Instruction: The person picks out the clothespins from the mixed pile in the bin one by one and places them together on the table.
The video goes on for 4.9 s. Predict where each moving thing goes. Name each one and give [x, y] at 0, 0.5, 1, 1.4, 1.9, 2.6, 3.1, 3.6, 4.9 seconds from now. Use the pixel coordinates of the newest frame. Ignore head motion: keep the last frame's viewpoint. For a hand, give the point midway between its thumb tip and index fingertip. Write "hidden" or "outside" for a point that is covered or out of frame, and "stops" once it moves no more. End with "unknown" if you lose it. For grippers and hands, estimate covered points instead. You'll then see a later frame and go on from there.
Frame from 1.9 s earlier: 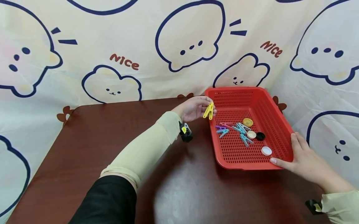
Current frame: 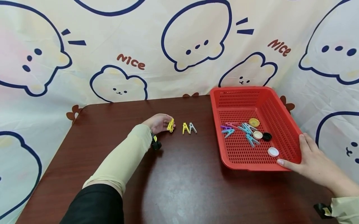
yellow clothespin: [171, 125] [173, 126] [180, 128] stops
left hand: [169, 119] [172, 120] [171, 118] [173, 111] [201, 96] [244, 102] [243, 120] [241, 130] unknown

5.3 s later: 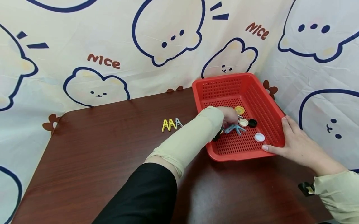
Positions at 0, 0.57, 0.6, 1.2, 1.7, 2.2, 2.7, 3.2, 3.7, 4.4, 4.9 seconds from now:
light blue clothespin: hidden [239, 115] [239, 115] [229, 102] [207, 92] [178, 94] [165, 103] [152, 119] [154, 125] [157, 127] [158, 127]

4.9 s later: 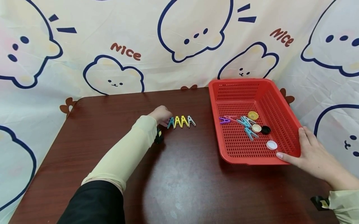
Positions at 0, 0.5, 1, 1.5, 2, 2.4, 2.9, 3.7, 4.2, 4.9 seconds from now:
left hand: [168, 116] [173, 115] [174, 116] [180, 116] [180, 111] [175, 112] [186, 115] [184, 103] [171, 90] [193, 77]

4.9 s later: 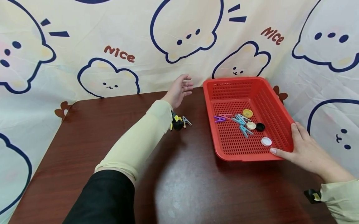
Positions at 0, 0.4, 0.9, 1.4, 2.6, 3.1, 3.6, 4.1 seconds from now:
purple clothespin: [220, 119] [220, 119] [220, 119] [220, 119] hidden hidden hidden [237, 124]
left hand: [187, 77] [207, 75] [242, 83] [244, 106] [231, 118] [225, 122] unknown

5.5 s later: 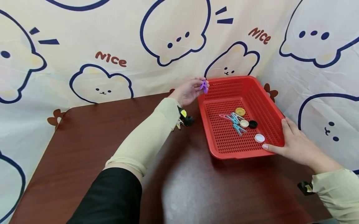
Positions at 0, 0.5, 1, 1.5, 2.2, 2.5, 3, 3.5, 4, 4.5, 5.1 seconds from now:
purple clothespin: [204, 86] [167, 94] [153, 106] [147, 120] [155, 127] stops
left hand: [201, 81] [164, 88] [150, 100] [144, 115] [149, 121] [149, 121] [151, 105] [191, 90] [229, 94] [245, 112] [241, 123]

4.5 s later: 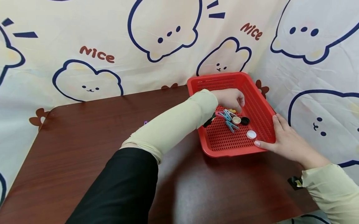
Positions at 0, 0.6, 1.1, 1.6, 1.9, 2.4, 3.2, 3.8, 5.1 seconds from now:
light blue clothespin: [231, 126] [231, 126] [231, 126] [231, 126] [231, 126] [234, 130] [248, 120] [238, 93] [156, 108]
left hand: [237, 109] [233, 120] [230, 125] [232, 124] [230, 123] [230, 129] [240, 118] [233, 93] [152, 107]

